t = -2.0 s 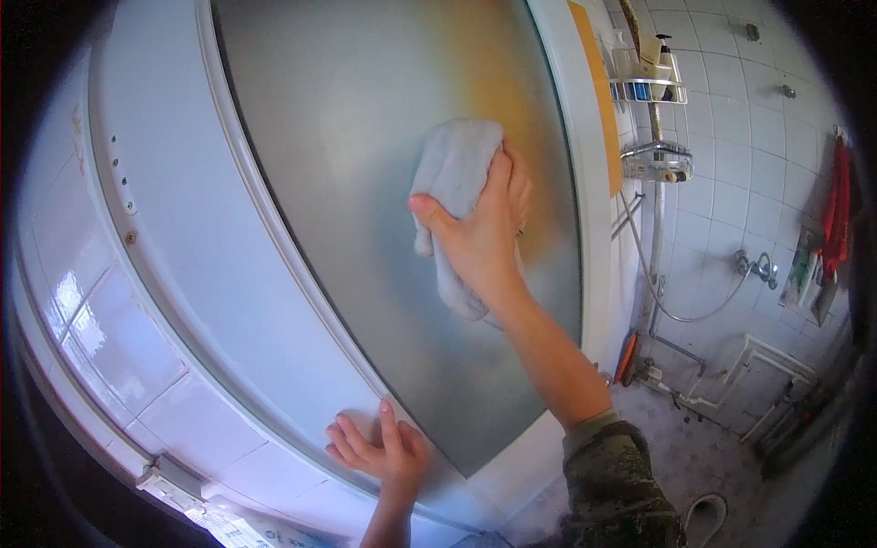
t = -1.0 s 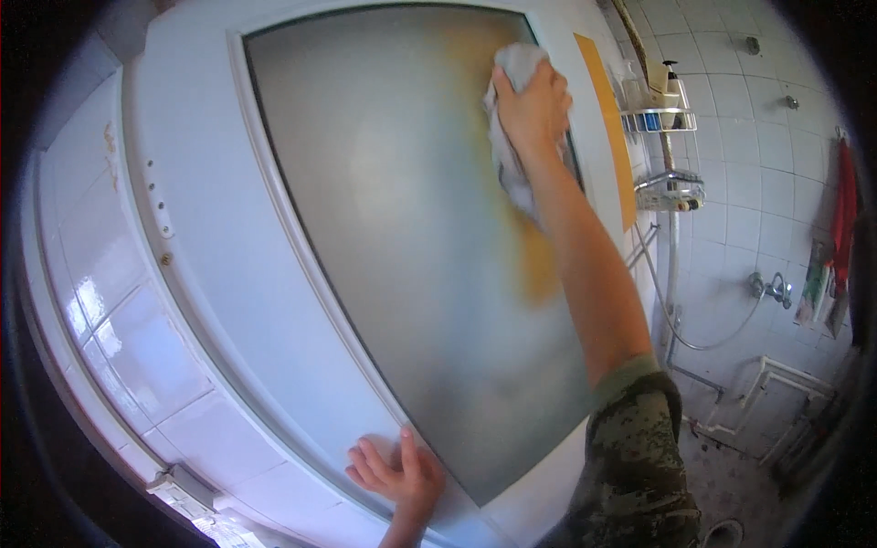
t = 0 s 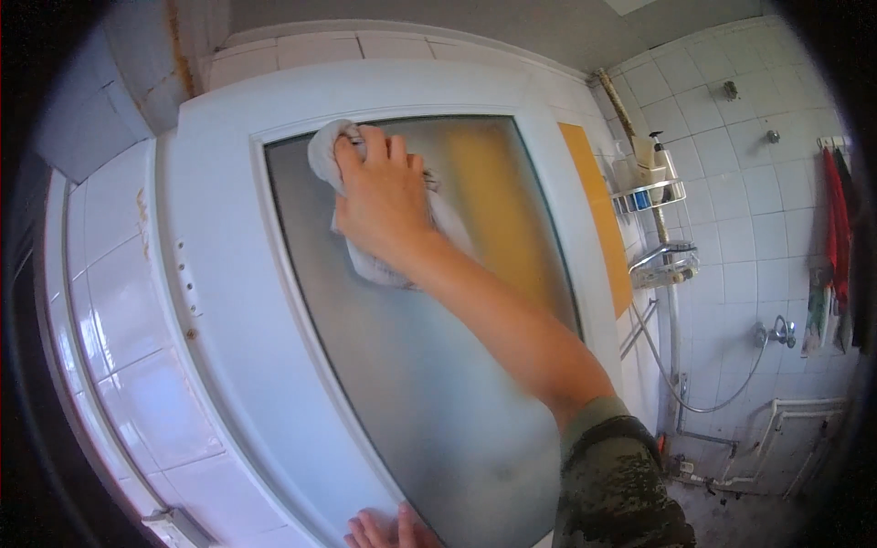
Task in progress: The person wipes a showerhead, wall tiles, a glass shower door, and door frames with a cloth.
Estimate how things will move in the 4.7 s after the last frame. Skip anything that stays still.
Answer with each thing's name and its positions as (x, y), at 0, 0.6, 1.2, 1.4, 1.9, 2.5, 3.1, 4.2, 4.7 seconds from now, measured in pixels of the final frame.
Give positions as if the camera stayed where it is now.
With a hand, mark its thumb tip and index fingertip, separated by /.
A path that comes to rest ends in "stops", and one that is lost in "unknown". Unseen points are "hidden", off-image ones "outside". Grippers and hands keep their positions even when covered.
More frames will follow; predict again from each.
light gray cleaning cloth: (377, 205) (532, 290) (314, 145) (435, 139) (334, 141) (556, 140) (530, 154) (332, 403) (315, 528)
left hand: (414, 525)/(404, 507) (417, 526)/(404, 509) (425, 523)/(415, 508) (430, 522)/(418, 508) (419, 522)/(408, 506) (411, 529)/(396, 509) (400, 534)/(389, 514) outside outside
right hand: (357, 194)/(358, 140) (523, 293)/(540, 255) (277, 142)/(278, 91) (403, 130)/(411, 81) (300, 138)/(282, 100) (540, 123)/(550, 98) (514, 134)/(525, 104) (331, 420)/(301, 390) outside/(318, 525)

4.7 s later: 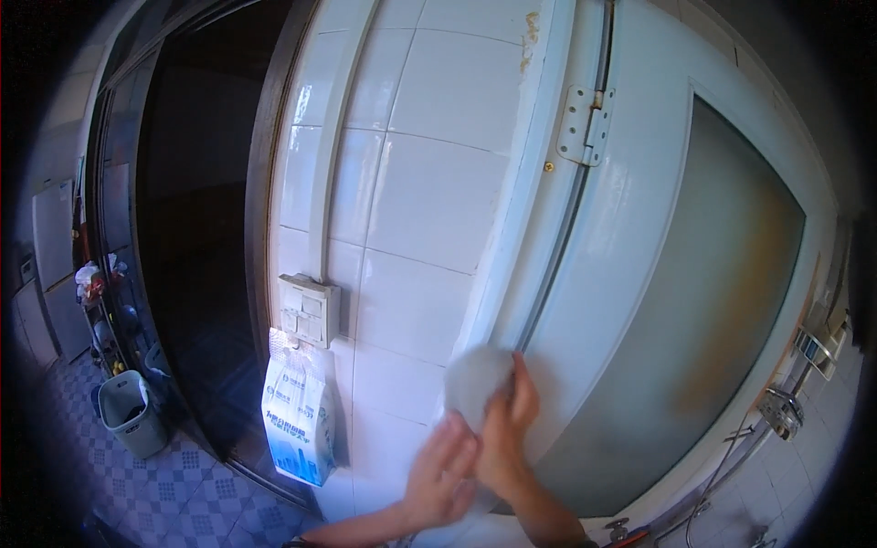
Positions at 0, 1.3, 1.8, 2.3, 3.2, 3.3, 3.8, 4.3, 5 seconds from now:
light gray cleaning cloth: (480, 388) (451, 263) (444, 204) (385, 63) (443, 200) (429, 285) (435, 259) (399, 396) (547, 337)
left hand: (470, 479)/(474, 440) (476, 251)/(479, 209) (480, 188)/(489, 148) (417, 15)/outside (474, 189)/(485, 147) (451, 284)/(456, 245) (457, 249)/(463, 210) (406, 401)/(397, 374) (568, 353)/(567, 307)
right hand: (466, 413)/(484, 387) (505, 395)/(535, 364) (504, 400)/(536, 372) (505, 397)/(535, 371) (508, 393)/(546, 368) (501, 394)/(536, 368) (507, 393)/(538, 367) (508, 394)/(541, 368) (543, 417)/(557, 397)

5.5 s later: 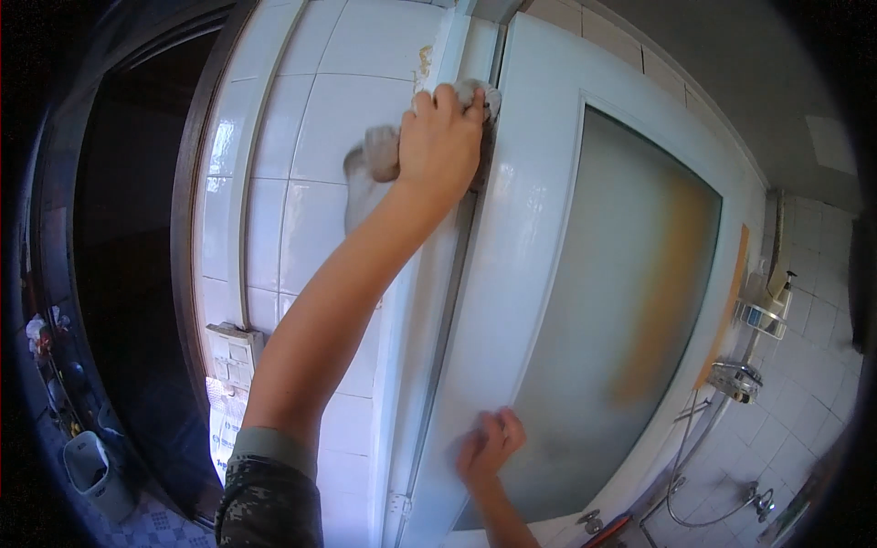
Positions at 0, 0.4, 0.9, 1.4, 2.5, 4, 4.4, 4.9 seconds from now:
light gray cleaning cloth: (418, 148) (390, 371) (394, 428) (386, 438) (332, 499) (429, 505) (480, 475) (506, 509)
left hand: (463, 128)/(478, 93) (420, 369)/(436, 333) (409, 437)/(415, 396) (404, 446)/(423, 421) (333, 505)/(318, 483) (352, 507)/(359, 505) (388, 496)/(390, 478) (441, 472)/(455, 454)
right hand: (478, 435)/(486, 416) (481, 432)/(489, 413) (486, 429)/(493, 411) (485, 427)/(494, 409) (477, 437)/(489, 414) (412, 509)/(415, 504) (458, 476)/(478, 466) (477, 497)/(500, 482)

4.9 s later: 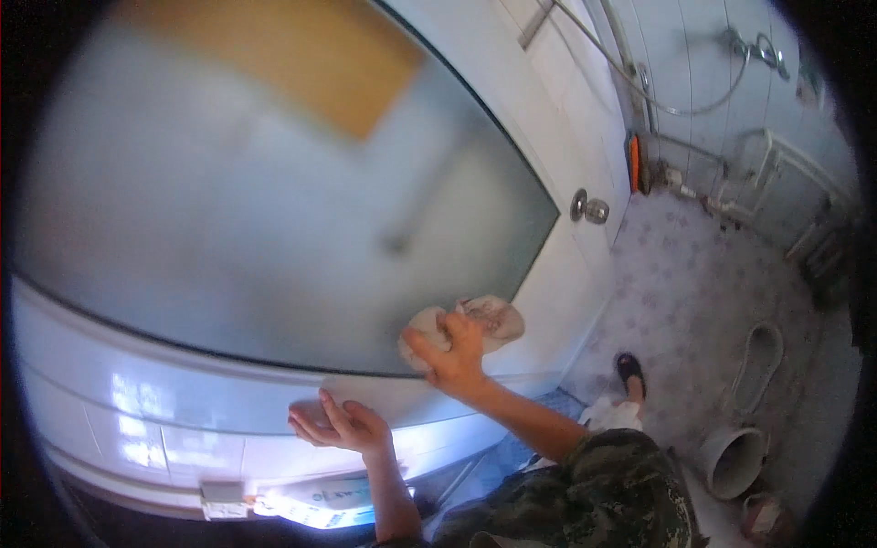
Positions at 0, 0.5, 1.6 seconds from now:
left hand: (348, 402)/(325, 389) (337, 405)/(303, 395) (338, 402)/(305, 391)
right hand: (425, 353)/(411, 330) (428, 333)/(428, 306) (443, 341)/(426, 321)

